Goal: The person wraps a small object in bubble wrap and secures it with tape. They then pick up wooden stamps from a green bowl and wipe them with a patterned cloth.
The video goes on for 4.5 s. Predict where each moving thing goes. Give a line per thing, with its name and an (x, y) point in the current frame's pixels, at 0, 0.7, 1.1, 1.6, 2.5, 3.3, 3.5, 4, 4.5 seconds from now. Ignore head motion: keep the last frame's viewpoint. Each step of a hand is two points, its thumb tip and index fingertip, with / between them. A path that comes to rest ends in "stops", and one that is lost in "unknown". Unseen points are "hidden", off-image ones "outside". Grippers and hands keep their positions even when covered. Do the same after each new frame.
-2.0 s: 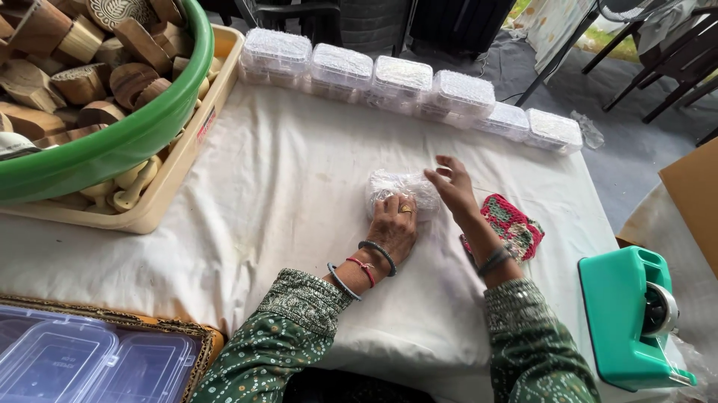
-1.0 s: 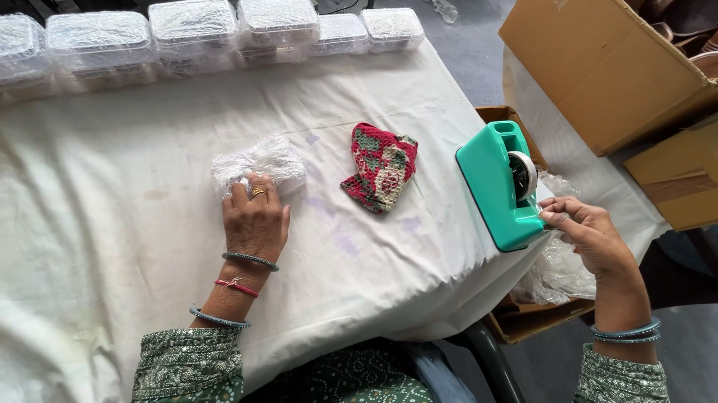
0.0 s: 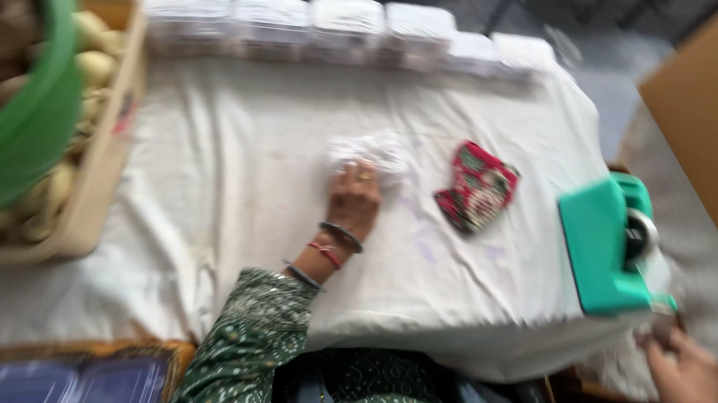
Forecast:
bubble-wrapped clear plastic box: (367, 160) (362, 161) (362, 160) (367, 156) (366, 159) (362, 154) (361, 153) (367, 149) (355, 144)
strip of clear tape: (519, 237) (367, 157) (366, 160) hidden hidden hidden hidden hidden hidden
left hand: (365, 188)/(366, 162) (371, 198)/(370, 173) (371, 197)/(368, 169) (370, 197)/(369, 168) (330, 147)/(316, 143) (342, 165)/(313, 137) (339, 165)/(314, 132) (336, 141)/(335, 127) (332, 140)/(329, 131)
right hand: (644, 339)/(642, 334) (366, 150)/(371, 148) (367, 155)/(375, 151) (370, 161)/(392, 126) (397, 145)/(403, 149) (400, 152)/(402, 144) (391, 158)/(390, 152) (394, 146)/(392, 153) (388, 139)/(385, 152)

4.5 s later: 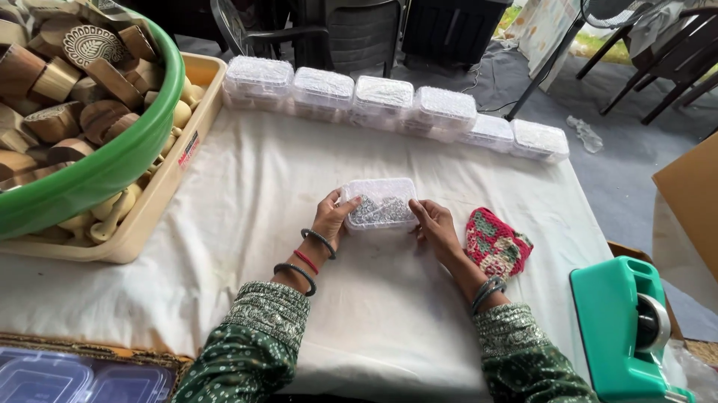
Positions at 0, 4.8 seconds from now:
bubble-wrapped clear plastic box: (380, 205) (525, 156)
red patterned crochet cloth: (496, 243) (442, 252)
right hand: (411, 204)/(408, 214) (427, 242)/(426, 224)

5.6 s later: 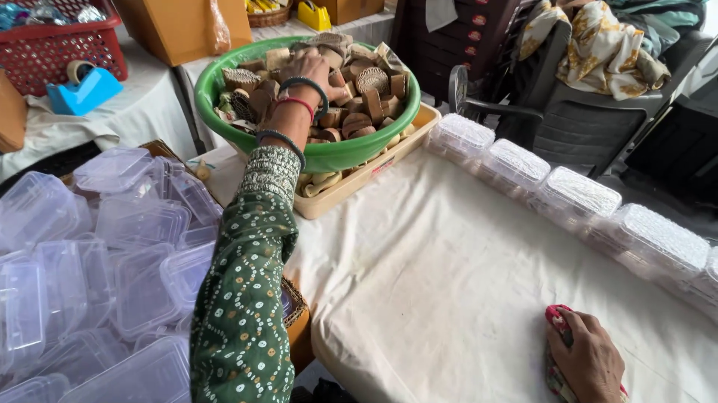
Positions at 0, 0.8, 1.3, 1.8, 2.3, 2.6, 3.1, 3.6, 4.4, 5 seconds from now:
red patterned crochet cloth: (560, 345) (563, 347) (597, 356) (549, 342) (563, 368) (569, 359) (571, 351) (559, 348) (574, 366) (579, 370)
heart-shaped carved wooden stamp: hidden (512, 148) (538, 333) (539, 336) (540, 338) (541, 340) (546, 336) (550, 335) (557, 332) (570, 330)
left hand: (344, 93)/(322, 66) (503, 150)/(504, 139) (525, 349)/(539, 324) (545, 360)/(553, 285) (543, 346)/(571, 288) (548, 361)/(569, 289) (539, 351)/(568, 286) (536, 356)/(566, 290) (559, 333)/(570, 324) (566, 328)/(562, 315)
right hand: (550, 327)/(563, 312) (534, 341)/(562, 308) (600, 341)/(608, 322) (552, 364)/(546, 336) (559, 359)/(550, 337) (563, 350)/(567, 329) (555, 352)/(559, 336) (559, 357)/(551, 334) (548, 359)/(578, 321) (586, 354)/(598, 325)

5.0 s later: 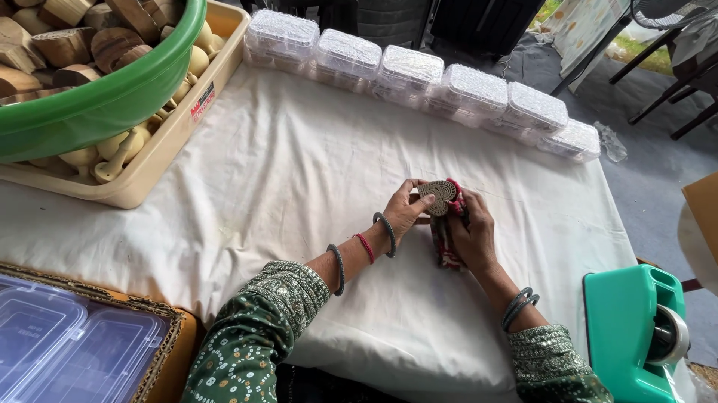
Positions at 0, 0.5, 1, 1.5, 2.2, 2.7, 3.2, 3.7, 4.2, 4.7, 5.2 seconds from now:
red patterned crochet cloth: (451, 226) (439, 233) (440, 234) (446, 214) (445, 217) (443, 215) (440, 208) (443, 202) (456, 214) (428, 211) (432, 218)
heart-shaped carved wooden stamp: (436, 197) (427, 192) (420, 192) (429, 201) (425, 194) (424, 198) (421, 195) (423, 198) (442, 201) (415, 175) (415, 182)
left hand: (433, 197)/(428, 187) (423, 188)/(421, 180) (420, 189)/(415, 176) (430, 211)/(425, 193) (425, 202)/(422, 183) (430, 206)/(428, 185) (426, 205)/(427, 185) (423, 204)/(428, 159) (436, 210)/(448, 174) (412, 177)/(409, 164) (424, 193)/(419, 168)
right hand: (452, 210)/(454, 183) (446, 221)/(442, 201) (451, 224)/(444, 207) (454, 216)/(445, 189) (459, 216)/(451, 188) (450, 218)/(443, 189) (443, 216)/(437, 191) (439, 219)/(434, 202) (466, 202)/(461, 185) (433, 210)/(436, 184) (439, 216)/(434, 192)

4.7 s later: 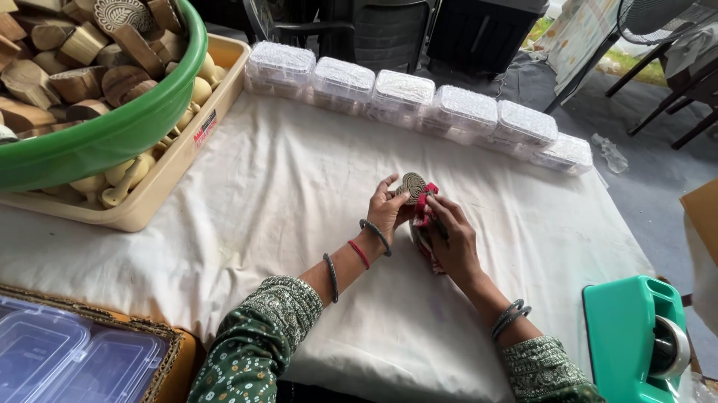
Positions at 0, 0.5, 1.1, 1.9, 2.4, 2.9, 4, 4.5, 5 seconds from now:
red patterned crochet cloth: (424, 224) (429, 231) (433, 227) (432, 223) (423, 219) (448, 205) (449, 212) (439, 214) (441, 215)
heart-shaped carved wooden stamp: (411, 189) (411, 196) (418, 209) (419, 210) (410, 198) (425, 187) (422, 186) (423, 184) (435, 187)
left hand: (408, 192)/(405, 179) (420, 206)/(414, 182) (433, 225)/(422, 187) (430, 224)/(425, 187) (420, 217)/(409, 177) (434, 207)/(427, 169) (436, 203)/(422, 171) (438, 201)/(422, 173) (429, 185)/(422, 184)
right hand: (429, 223)/(430, 198) (435, 229)/(429, 205) (431, 232)/(423, 210) (431, 228)/(423, 207) (424, 237)/(414, 213) (447, 202)/(437, 181) (457, 204)/(449, 185) (449, 206)/(444, 180) (452, 196)/(454, 173)

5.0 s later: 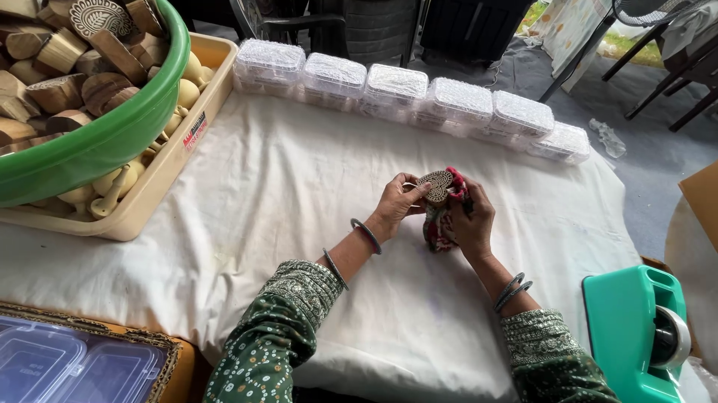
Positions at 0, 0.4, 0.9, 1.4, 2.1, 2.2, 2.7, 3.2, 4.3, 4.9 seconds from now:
red patterned crochet cloth: (442, 215) (433, 211) (441, 217) (434, 210) (422, 207) (424, 208) (439, 218) (456, 211) (434, 203) (437, 201)
heart-shaped carved wooden stamp: (435, 186) (424, 179) (432, 190) (423, 181) (412, 175) (416, 176) (423, 186) (423, 186) (416, 196) (424, 191)
left hand: (428, 184)/(422, 182) (417, 178)/(408, 178) (427, 189)/(415, 190) (428, 189)/(414, 175) (412, 176)/(401, 172) (412, 177)/(402, 172) (427, 183)/(421, 167) (433, 198)/(416, 154) (432, 208)/(428, 180) (426, 188)/(429, 178)
right hand: (453, 195)/(454, 172) (431, 205)/(443, 178) (430, 205)/(452, 197) (438, 201)/(445, 172) (428, 218)/(423, 204) (432, 215)/(427, 200) (446, 197)/(442, 184) (467, 191)/(465, 180) (440, 210)/(430, 194) (436, 194)/(433, 176)

